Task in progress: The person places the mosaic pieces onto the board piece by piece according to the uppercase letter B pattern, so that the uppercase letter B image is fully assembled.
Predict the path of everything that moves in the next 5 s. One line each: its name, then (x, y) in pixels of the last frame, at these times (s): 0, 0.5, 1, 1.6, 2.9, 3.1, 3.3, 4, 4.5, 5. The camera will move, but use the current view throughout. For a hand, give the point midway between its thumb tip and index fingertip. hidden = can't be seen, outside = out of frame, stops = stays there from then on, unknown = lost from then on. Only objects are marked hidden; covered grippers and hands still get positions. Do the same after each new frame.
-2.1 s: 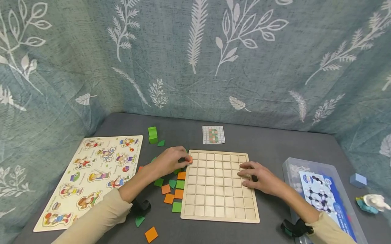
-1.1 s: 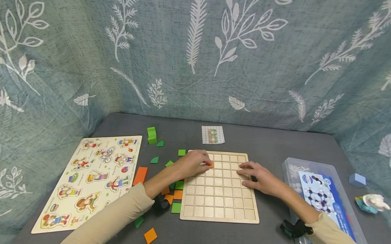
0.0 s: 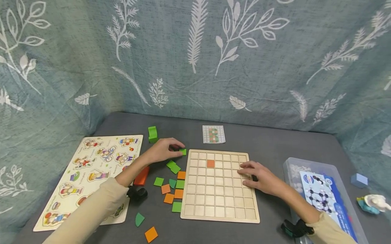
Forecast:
light green square tile: (183, 152) (182, 152) (183, 152) (193, 150) (219, 164) stops
left hand: (176, 150) (177, 154) (178, 154) (189, 153) (213, 165) (202, 160) (173, 149) (161, 146) stops

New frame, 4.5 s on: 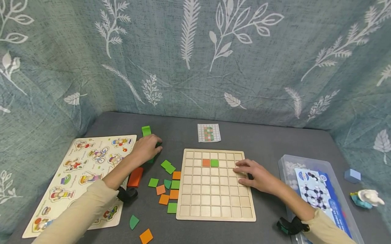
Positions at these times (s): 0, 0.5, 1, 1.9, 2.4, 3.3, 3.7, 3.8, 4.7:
dark green quarter-circle tile: hidden (159, 143) (177, 148) (224, 163) stops
left hand: (156, 145) (157, 144) (175, 147) (217, 164) (217, 165) (191, 158) (148, 162) (147, 163) (151, 181)

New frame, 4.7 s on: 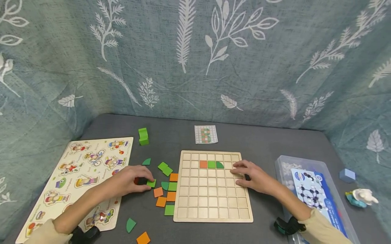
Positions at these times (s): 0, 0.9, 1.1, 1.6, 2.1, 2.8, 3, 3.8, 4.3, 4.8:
light green square tile: (151, 183) (204, 173) stops
salmon orange square tile: (158, 192) (158, 192) (158, 192) (158, 192) (158, 192) (158, 192) (158, 192) (159, 192) (188, 184) (204, 182)
left hand: (148, 183) (197, 174) (197, 174) (197, 175) (164, 174) (152, 194) (152, 195) (153, 195) (180, 185) (196, 184)

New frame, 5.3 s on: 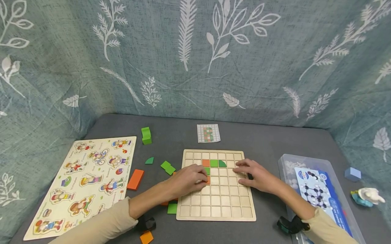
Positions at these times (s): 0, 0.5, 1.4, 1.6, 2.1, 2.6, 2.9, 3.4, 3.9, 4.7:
light green square tile: (166, 165) (166, 165) (166, 165) (165, 165) (166, 165) (166, 162) (201, 174) (214, 179) stops
left hand: (199, 182) (180, 174) (163, 164) (162, 165) (162, 166) (165, 163) (196, 174) (210, 181) (210, 182) (170, 160)

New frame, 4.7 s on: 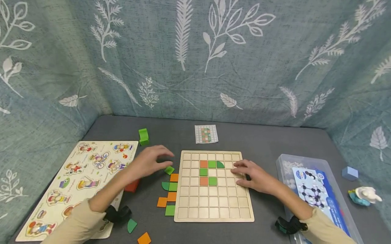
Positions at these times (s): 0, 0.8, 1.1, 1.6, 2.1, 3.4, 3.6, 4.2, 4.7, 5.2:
dark green quarter-circle tile: hidden (147, 162) (147, 162) (155, 159) (209, 169) (222, 181) stops
left hand: (168, 161) (145, 161) (145, 162) (154, 160) (204, 170) (218, 178) (217, 179) (189, 168) (158, 171) (169, 178)

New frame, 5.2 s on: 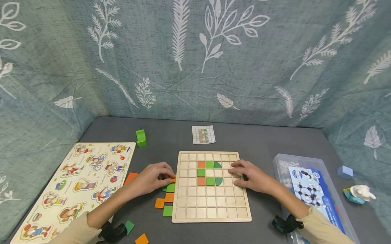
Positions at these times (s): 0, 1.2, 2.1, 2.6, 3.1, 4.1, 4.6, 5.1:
bright orange square tile: (173, 179) (218, 172) stops
light green square tile: (170, 188) (170, 188) (170, 188) (170, 188) (171, 188) (183, 183) (201, 190) (203, 191)
left hand: (167, 178) (211, 173) (199, 173) (160, 185) (163, 189) (176, 186) (192, 192) (194, 193)

